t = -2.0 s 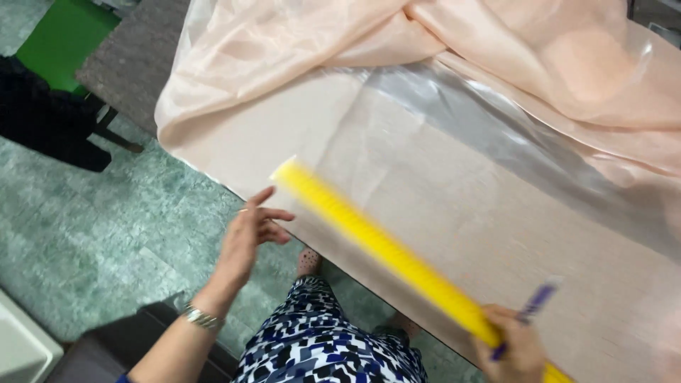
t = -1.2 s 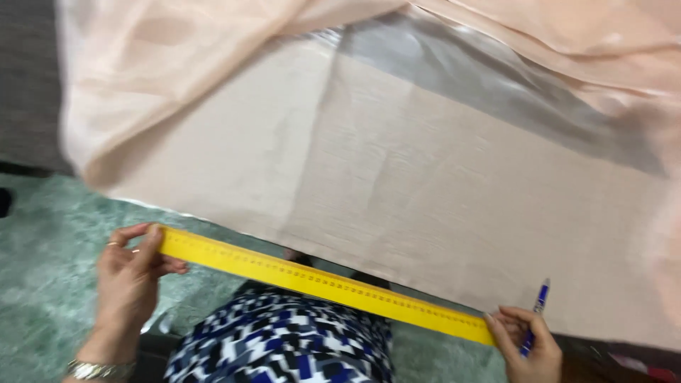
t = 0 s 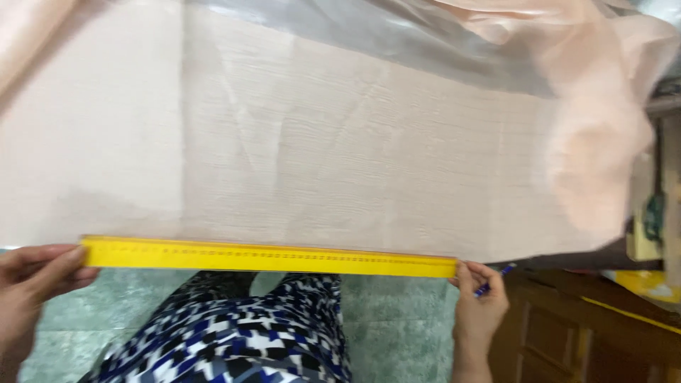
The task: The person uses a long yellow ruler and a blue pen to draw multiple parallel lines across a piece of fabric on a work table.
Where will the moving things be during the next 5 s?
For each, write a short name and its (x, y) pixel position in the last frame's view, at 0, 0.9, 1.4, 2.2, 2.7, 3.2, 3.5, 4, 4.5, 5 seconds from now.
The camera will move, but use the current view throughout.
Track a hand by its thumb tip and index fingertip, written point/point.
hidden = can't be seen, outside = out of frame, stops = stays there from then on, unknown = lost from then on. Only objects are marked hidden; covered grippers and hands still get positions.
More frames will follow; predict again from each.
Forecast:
long yellow ruler: (293, 260) (316, 250) (317, 251) (317, 252) (316, 253) (303, 253) (299, 252) stops
left hand: (79, 251)/(79, 249) (111, 233)/(109, 246) (115, 233)/(112, 247) (116, 234)/(115, 248) (116, 235)/(113, 250) (116, 236)/(105, 240) (112, 234)/(98, 242) stops
right hand: (463, 265)/(467, 265) (470, 256)/(476, 261) (473, 256)/(477, 260) (473, 256)/(478, 260) (473, 257)/(477, 258) (471, 262)/(473, 262) stops

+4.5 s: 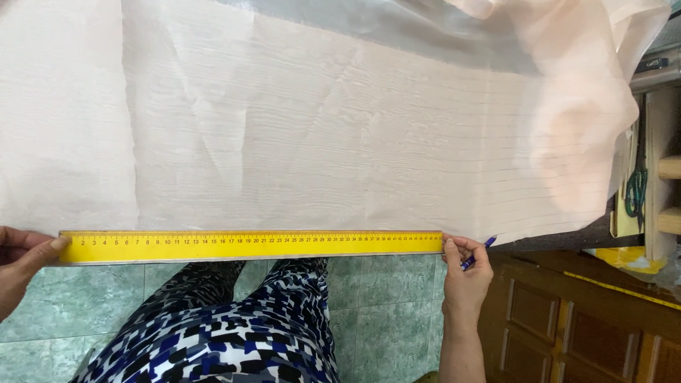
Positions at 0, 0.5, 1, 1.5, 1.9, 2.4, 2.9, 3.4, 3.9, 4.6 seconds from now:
blue pen: (473, 257) (475, 257) (525, 269) (474, 277) (471, 275) (474, 280) (470, 279) (471, 277) (469, 277) (476, 280)
right hand: (450, 242)/(451, 240) (452, 242)/(455, 239) (525, 254)/(508, 256) (470, 251)/(460, 251) (466, 250)/(455, 249) (471, 252)/(460, 251) (466, 251)/(455, 251) (464, 250)/(455, 251) (463, 249)/(453, 249) (478, 248)/(463, 250)

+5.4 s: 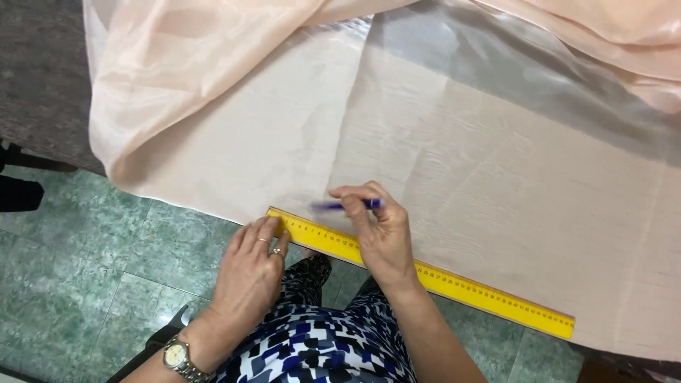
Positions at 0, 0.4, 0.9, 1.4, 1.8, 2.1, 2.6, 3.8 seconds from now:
long yellow ruler: (421, 276) (419, 275) (415, 276) (415, 275) (413, 272) stops
blue pen: (348, 205) (307, 215) (297, 213) (358, 233) (418, 255) (424, 253) (420, 255) (503, 282)
left hand: (272, 259)/(287, 230) (283, 270)/(306, 234) (297, 267)/(318, 237) (289, 270)/(323, 237) (278, 265)/(323, 236) (305, 285)/(345, 248) (374, 284)/(404, 260) (440, 309)/(471, 287)
right hand: (345, 201)/(330, 197) (300, 217)/(295, 207) (291, 217)/(288, 205) (352, 234)/(347, 226) (412, 252)/(405, 245) (419, 251)/(410, 244) (416, 251)/(408, 247) (502, 274)/(490, 276)

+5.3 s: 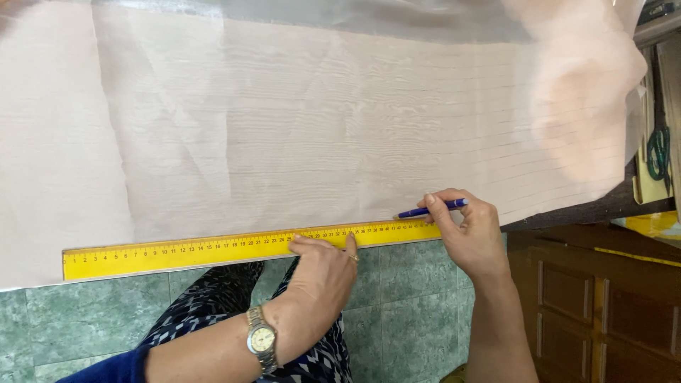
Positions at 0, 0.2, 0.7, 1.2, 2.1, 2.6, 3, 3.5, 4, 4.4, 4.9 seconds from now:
long yellow ruler: (277, 245) (275, 245) (278, 243) (279, 245) (282, 244) (283, 243) (281, 242) (265, 247) (279, 248) (285, 242) (284, 232)
blue pen: (431, 209) (420, 212) (435, 212) (466, 209) (438, 256) (430, 256) (427, 256) (442, 255) (476, 263) (475, 256) (473, 249)
left hand: (347, 286)/(352, 236) (359, 283)/(368, 235) (351, 265)/(390, 230) (347, 264)/(389, 230) (42, 263)/(51, 267) (50, 265)/(69, 270) (56, 263)/(67, 265) (65, 266)/(61, 258) (61, 269)/(56, 266) (51, 263)/(56, 270) (59, 247)/(62, 260)
right hand: (428, 197)/(417, 205) (416, 200)/(406, 207) (432, 201)/(423, 206) (465, 197)/(456, 205) (434, 245)/(434, 227) (423, 243)/(428, 229) (422, 246)/(425, 230) (432, 241)/(435, 228) (459, 227)/(461, 223) (460, 219)/(459, 219) (455, 212)/(454, 212)

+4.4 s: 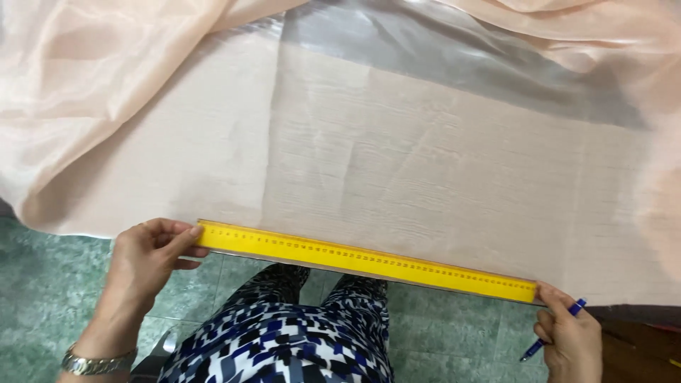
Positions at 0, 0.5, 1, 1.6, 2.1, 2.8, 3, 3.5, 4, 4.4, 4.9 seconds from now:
long yellow ruler: (372, 263) (373, 254) (373, 252) (361, 252) (353, 250) (352, 248) (353, 249) (369, 251) (372, 251) (369, 249) (367, 249)
blue pen: (553, 330) (552, 322) (552, 320) (545, 320) (547, 320) (547, 321) (547, 321) (544, 284) (275, 198) (236, 203) (250, 205)
left hand: (198, 230)/(198, 237) (205, 219)/(203, 229) (206, 216)/(203, 227) (199, 214)/(189, 220) (194, 214)/(186, 221) (193, 213)/(186, 221) (193, 213)/(186, 221) (211, 228)/(212, 228) (235, 258)/(243, 245) (244, 270)/(266, 230) (263, 266)/(277, 232)
right hand: (542, 287)/(539, 287) (538, 279)/(535, 279) (538, 277)/(533, 276) (536, 278)/(528, 275) (536, 278)/(528, 272) (539, 279)/(530, 276) (538, 279)/(528, 276) (573, 256)/(535, 257) (274, 194)/(264, 195) (225, 202)/(223, 198) (236, 205)/(236, 200)

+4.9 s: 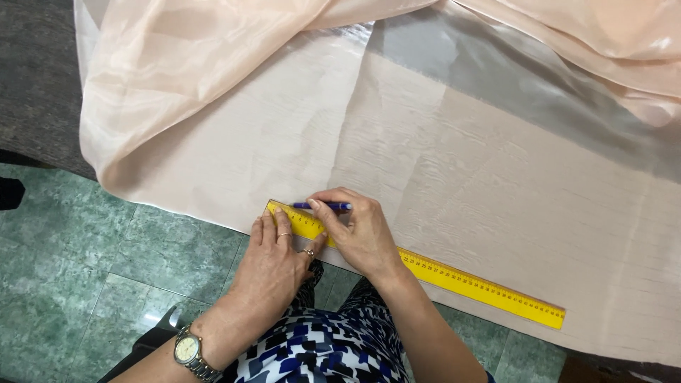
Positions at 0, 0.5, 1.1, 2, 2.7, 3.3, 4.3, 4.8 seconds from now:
blue pen: (320, 206) (401, 236) (422, 245) (517, 279) (519, 282) (578, 300) (638, 321) (560, 334)
left hand: (309, 266)/(326, 234) (308, 271)/(324, 232) (331, 289)/(365, 250) (378, 299)/(405, 254) (425, 293)/(458, 280) (448, 327)/(469, 286) (474, 315)/(502, 299) (406, 278)/(410, 253)
right hand: (310, 204)/(306, 198) (391, 235)/(385, 230) (416, 240)/(405, 238) (514, 269)/(497, 269) (518, 273)/(499, 274) (576, 290)/(557, 290) (636, 312)/(623, 312) (556, 327)/(564, 312)

